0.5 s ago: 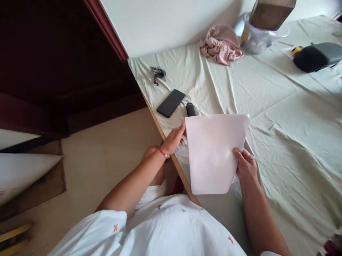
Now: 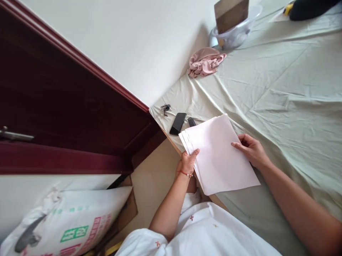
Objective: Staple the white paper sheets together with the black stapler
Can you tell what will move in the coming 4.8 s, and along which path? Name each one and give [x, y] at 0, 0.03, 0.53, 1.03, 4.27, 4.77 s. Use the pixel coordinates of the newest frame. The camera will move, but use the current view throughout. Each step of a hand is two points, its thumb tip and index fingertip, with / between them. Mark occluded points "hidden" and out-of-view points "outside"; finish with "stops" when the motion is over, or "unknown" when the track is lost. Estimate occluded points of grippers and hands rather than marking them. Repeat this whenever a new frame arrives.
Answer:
stack of white paper sheets: [218, 155] [218, 155] [215, 156] [217, 157] [213, 184] [219, 183]
left hand: [198, 148]/[196, 145] [197, 147]/[195, 145] [186, 143]/[186, 143] [191, 143]/[189, 145] [197, 171]/[199, 163] [194, 168]/[200, 163]

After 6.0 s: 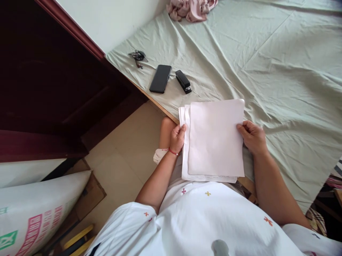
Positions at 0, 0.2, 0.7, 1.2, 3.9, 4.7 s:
stack of white paper sheets: [214, 140] [213, 141] [212, 143] [194, 110] [238, 117] [248, 137]
black stapler: [183, 81] [183, 81] [183, 81] hidden [184, 85] [192, 102]
left hand: [186, 124]/[185, 133] [186, 124]/[184, 134] [195, 130]/[194, 129] [178, 112]/[176, 108] [192, 84]/[187, 74] [198, 110]/[193, 99]

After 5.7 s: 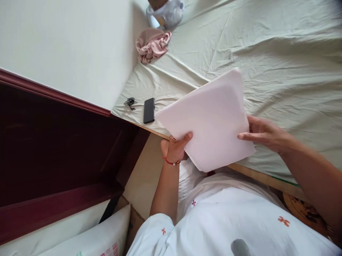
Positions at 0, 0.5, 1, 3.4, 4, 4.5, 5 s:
stack of white paper sheets: [211, 122] [200, 120] [194, 112] [210, 119] [224, 142] [230, 146] [227, 144]
left hand: [190, 132]/[184, 124] [181, 126]/[177, 133] [187, 120]/[183, 130] [183, 132]/[179, 132] [195, 138]/[195, 142] [185, 136]/[183, 137] [175, 128]/[179, 126]
right hand: [235, 134]/[231, 124] [217, 132]/[221, 128] unknown

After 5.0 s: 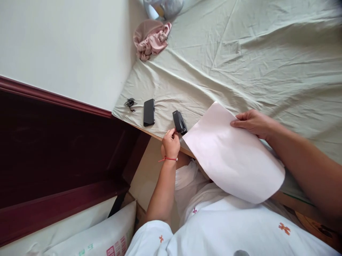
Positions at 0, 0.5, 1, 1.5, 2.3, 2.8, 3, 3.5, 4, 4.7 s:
stack of white paper sheets: [232, 154] [230, 151] [231, 150] [227, 146] [221, 139] [220, 141] [219, 141] [218, 142] [221, 144] [220, 144]
left hand: [175, 132]/[179, 130] [176, 135]/[175, 124] [177, 138]/[183, 126] [177, 135]/[178, 124] [193, 133]/[191, 133] [186, 136]/[185, 133] [184, 136]/[183, 133] [179, 136]/[182, 133] [184, 136]/[186, 133] [185, 137]/[186, 133]

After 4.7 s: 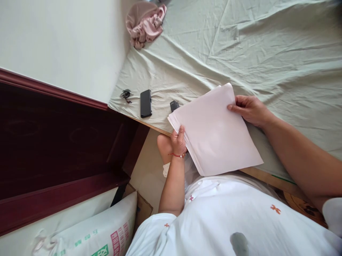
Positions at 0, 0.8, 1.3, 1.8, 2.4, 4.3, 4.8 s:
stack of white paper sheets: [215, 132] [216, 135] [198, 118] [187, 106] [195, 105] [204, 105] [223, 108]
left hand: [182, 125]/[183, 122] [187, 126]/[185, 123] [167, 122]/[171, 120] [156, 116]/[165, 110] [174, 130]/[168, 127] [174, 134]/[174, 131] unknown

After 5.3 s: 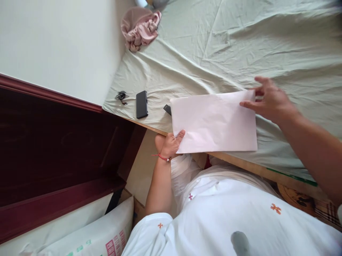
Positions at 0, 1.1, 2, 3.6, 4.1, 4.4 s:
stack of white paper sheets: [214, 122] [227, 132] [221, 127] [227, 127] [225, 123] [224, 124]
black stapler: [168, 110] [168, 110] [177, 109] [175, 113] stops
left hand: [185, 129]/[185, 132] [181, 122]/[182, 126] [179, 121]/[175, 113] [171, 124]/[168, 117] [192, 126]/[194, 131] [196, 126]/[195, 130]
right hand: [238, 104]/[247, 80] [224, 109]/[237, 115] [222, 107]/[226, 111] [230, 106]/[234, 108] [234, 106]/[234, 108] [233, 108]/[235, 108]

